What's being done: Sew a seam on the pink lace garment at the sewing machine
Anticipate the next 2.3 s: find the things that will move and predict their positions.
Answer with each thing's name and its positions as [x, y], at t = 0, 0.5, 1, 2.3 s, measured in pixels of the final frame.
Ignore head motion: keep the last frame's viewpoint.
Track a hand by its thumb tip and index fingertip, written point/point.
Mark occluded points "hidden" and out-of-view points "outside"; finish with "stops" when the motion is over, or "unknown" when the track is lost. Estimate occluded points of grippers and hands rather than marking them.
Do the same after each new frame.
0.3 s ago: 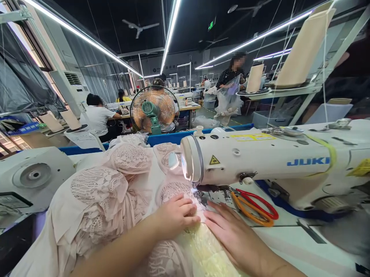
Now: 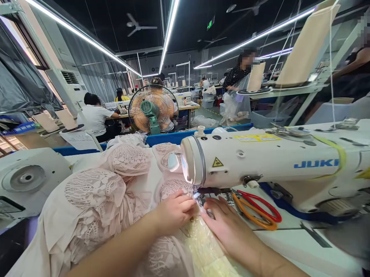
left hand: [192, 217]/[194, 214] [192, 217]/[197, 213] [189, 211]/[196, 205] [182, 200]/[181, 206]
right hand: [216, 226]/[202, 215] [218, 225]/[204, 217] [220, 222]/[208, 219] [199, 252]/[193, 259]

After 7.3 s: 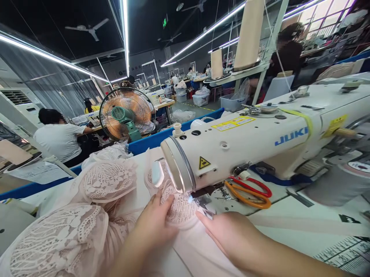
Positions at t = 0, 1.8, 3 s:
pink lace garment: [179, 209] [176, 199] [170, 190]
left hand: [172, 231]/[171, 195] [211, 263]/[210, 232] [201, 237]/[200, 219]
right hand: [221, 236]/[197, 211] [227, 243]/[235, 252] [218, 231]/[198, 209]

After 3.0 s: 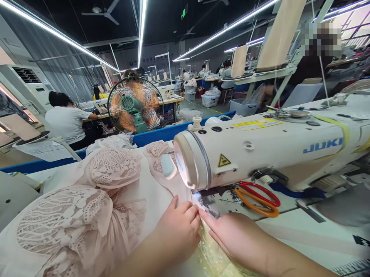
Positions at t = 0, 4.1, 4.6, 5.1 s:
left hand: [203, 234]/[202, 217] outside unknown

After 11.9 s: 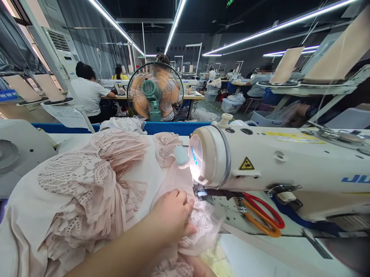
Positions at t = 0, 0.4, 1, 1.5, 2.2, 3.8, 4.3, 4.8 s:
pink lace garment: [185, 223] [176, 230] [176, 234] [174, 227] [173, 218] [163, 222] [177, 216] [175, 221]
left hand: [196, 231]/[193, 202] [185, 254]/[191, 247] [196, 250]/[198, 245] [189, 235]/[196, 233] [195, 226]/[196, 215] [180, 250]/[181, 250] [182, 197]/[178, 192] [189, 223]/[182, 218]

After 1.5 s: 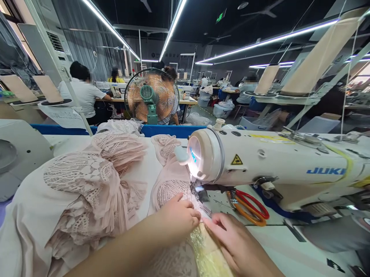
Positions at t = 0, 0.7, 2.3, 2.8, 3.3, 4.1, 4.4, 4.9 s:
pink lace garment: [173, 223] [172, 215] [164, 218] [177, 211] stops
left hand: [188, 229]/[194, 227] [193, 220]/[193, 211] [181, 242]/[182, 242] [181, 194]/[178, 190] [189, 215]/[183, 211] [175, 202]/[179, 198] [190, 213]/[191, 213] [195, 216]/[188, 202]
right hand: [214, 234]/[199, 222] [209, 228]/[195, 207] [223, 248]/[208, 240] [204, 234]/[196, 242] [215, 249]/[198, 224] [208, 236]/[196, 224] [204, 230]/[194, 220] [204, 227]/[194, 216]

